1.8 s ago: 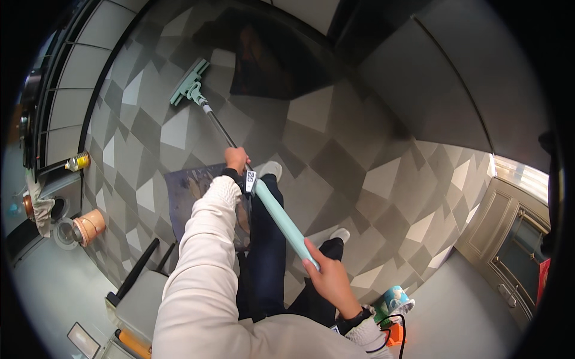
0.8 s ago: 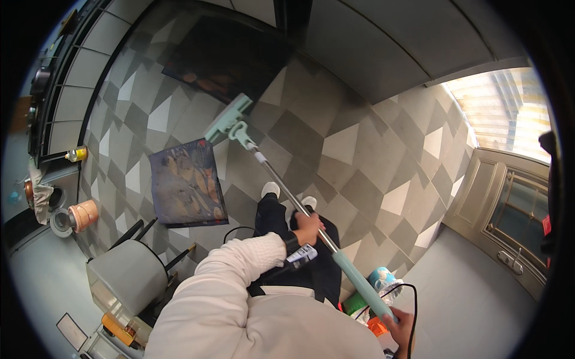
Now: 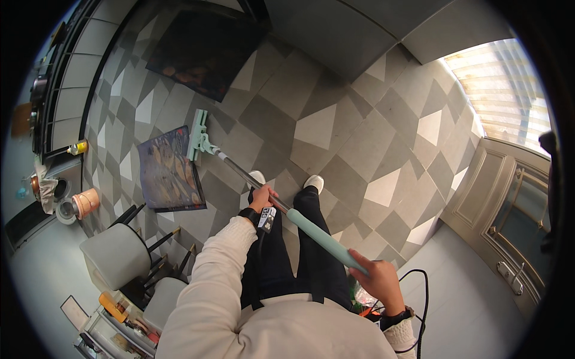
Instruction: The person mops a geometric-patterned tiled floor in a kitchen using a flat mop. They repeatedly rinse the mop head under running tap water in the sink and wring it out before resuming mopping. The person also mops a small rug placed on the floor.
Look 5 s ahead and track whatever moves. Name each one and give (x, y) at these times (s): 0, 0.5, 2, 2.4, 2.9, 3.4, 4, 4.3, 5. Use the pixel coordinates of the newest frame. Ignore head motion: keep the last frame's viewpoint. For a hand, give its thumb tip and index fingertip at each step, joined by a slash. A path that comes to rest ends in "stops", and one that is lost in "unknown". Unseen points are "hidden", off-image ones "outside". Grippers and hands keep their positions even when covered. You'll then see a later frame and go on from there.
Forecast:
mint green flat mop: (270, 196) (367, 237) (308, 83) (320, 82) (320, 70) (290, 25) (296, 35) (297, 43) (271, 122)
left hand: (269, 185)/(269, 190) (387, 255)/(386, 256) (143, 141)/(146, 144) (139, 98)/(141, 100) (129, 107)/(132, 108) (134, 136)/(136, 136) (119, 103)/(121, 103) (131, 113)/(134, 112) (296, 104)/(307, 118)
right hand: (353, 272)/(354, 254) (433, 355)/(442, 345) (527, 231)/(535, 199) (528, 213)/(534, 185) (543, 175)/(542, 149) unknown

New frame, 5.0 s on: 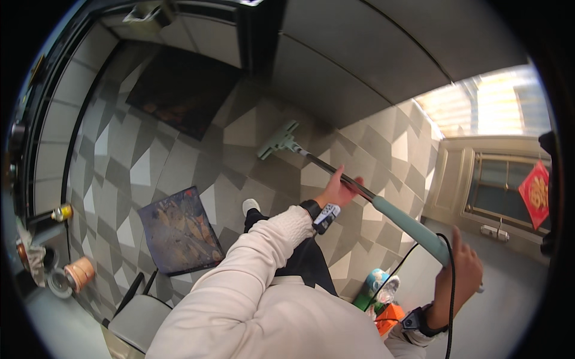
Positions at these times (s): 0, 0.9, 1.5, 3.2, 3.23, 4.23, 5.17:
mint green flat mop: (359, 189) (349, 197) (359, 205) (332, 151) (334, 152) (405, 220) (420, 231)
left hand: (344, 168)/(354, 178) (346, 182)/(347, 187) (347, 190)/(345, 197) (305, 136)/(309, 142) (307, 138)/(310, 142) (396, 212)/(393, 214) (416, 223)/(414, 226)
right hand: (456, 263)/(459, 230) (485, 292)/(488, 279) (440, 282)/(442, 261) (402, 203)/(400, 187) (403, 204)/(400, 189) (463, 263)/(463, 258) (488, 257)/(489, 253)

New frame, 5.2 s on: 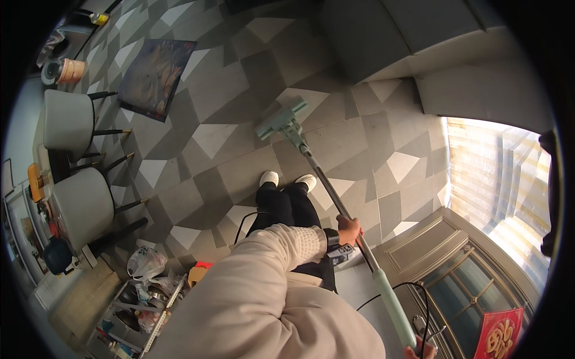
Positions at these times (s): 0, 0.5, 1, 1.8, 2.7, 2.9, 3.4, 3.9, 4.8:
mint green flat mop: (350, 226) (224, 190) (201, 178) (444, 190) (292, 150) (244, 167) (306, 148) (453, 187) (239, 191)
left hand: (354, 220)/(349, 220) (228, 171)/(227, 175) (203, 170)/(204, 172) (438, 182)/(438, 186) (277, 147)/(279, 149) (226, 165)/(227, 168) (280, 142)/(282, 142) (462, 187)/(450, 188) (231, 190)/(233, 191)
right hand: (409, 348)/(413, 345) (322, 284)/(317, 242) (232, 218)/(235, 205) (528, 239)/(526, 238) (431, 135)/(428, 136) (333, 165)/(336, 154) (415, 161)/(421, 157) (528, 249)/(527, 246) (307, 148)/(310, 140)

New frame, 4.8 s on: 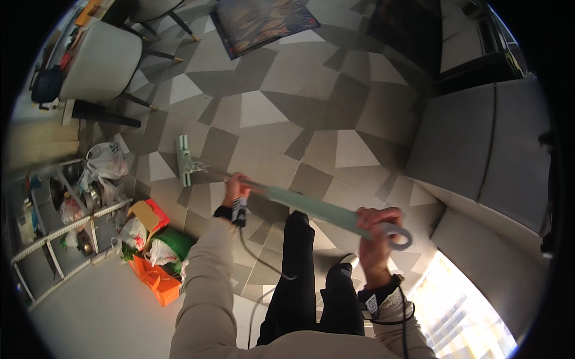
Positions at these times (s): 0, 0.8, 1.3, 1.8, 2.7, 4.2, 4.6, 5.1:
mint green flat mop: (256, 188) (363, 137) (396, 272) (381, 249) (384, 264) (433, 299) (437, 317) (427, 302)
left hand: (239, 173)/(240, 175) (339, 116)/(339, 117) (402, 271)/(397, 272) (390, 249)/(380, 250) (367, 239)/(364, 240) (424, 281)/(417, 279) (437, 310)/(427, 304) (414, 273)/(410, 275)
right hand: (377, 223)/(382, 216) (439, 236)/(440, 238) outside (441, 348)/(440, 345) (441, 327)/(442, 324) (452, 349)/(451, 349) outside (458, 340)/(458, 338)

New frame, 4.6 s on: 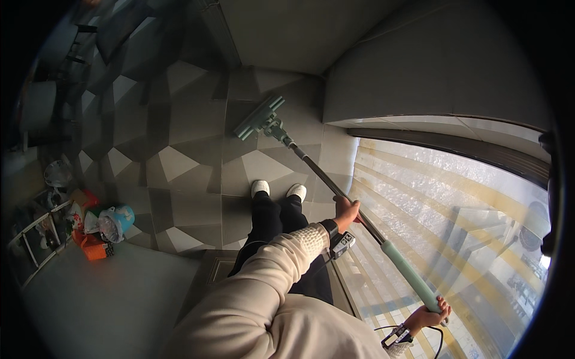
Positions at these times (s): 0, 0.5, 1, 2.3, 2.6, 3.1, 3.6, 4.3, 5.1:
mint green flat mop: (352, 210) (267, 166) (384, 233) (354, 246) (264, 231) (292, 238) (428, 264) (413, 262) (427, 278)
left hand: (356, 201)/(335, 197) (257, 145)/(259, 152) (376, 215)/(352, 212) (354, 215)/(355, 219) (255, 194)/(254, 197) (275, 208)/(275, 208) (417, 246)/(415, 243) (394, 235)/(393, 237) (420, 259)/(418, 257)
right hand: (447, 307)/(447, 307) (393, 235)/(392, 231) (467, 306)/(466, 307) (487, 347)/(494, 342) (423, 323)/(440, 282) (394, 305)/(405, 302) (482, 342)/(484, 342) (480, 331)/(482, 331) (468, 355)/(466, 358)

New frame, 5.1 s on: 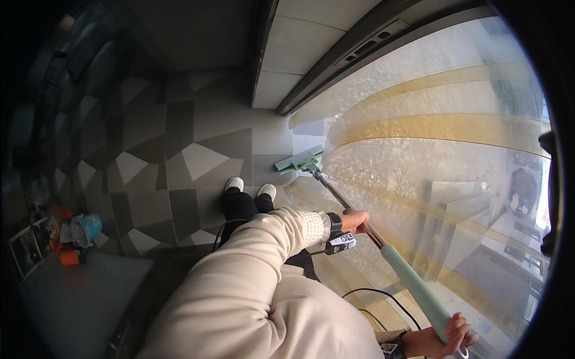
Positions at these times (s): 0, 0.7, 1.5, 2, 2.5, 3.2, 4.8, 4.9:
mint green flat mop: (368, 232) (224, 200) (54, 170) (45, 204) (18, 159) hidden hidden hidden
left hand: (366, 218)/(364, 217) (243, 174)/(245, 179) (88, 177)/(91, 180) (53, 183)/(50, 191) (30, 134)/(27, 140) unknown
right hand: (463, 330)/(462, 336) (432, 319)/(436, 318) unknown

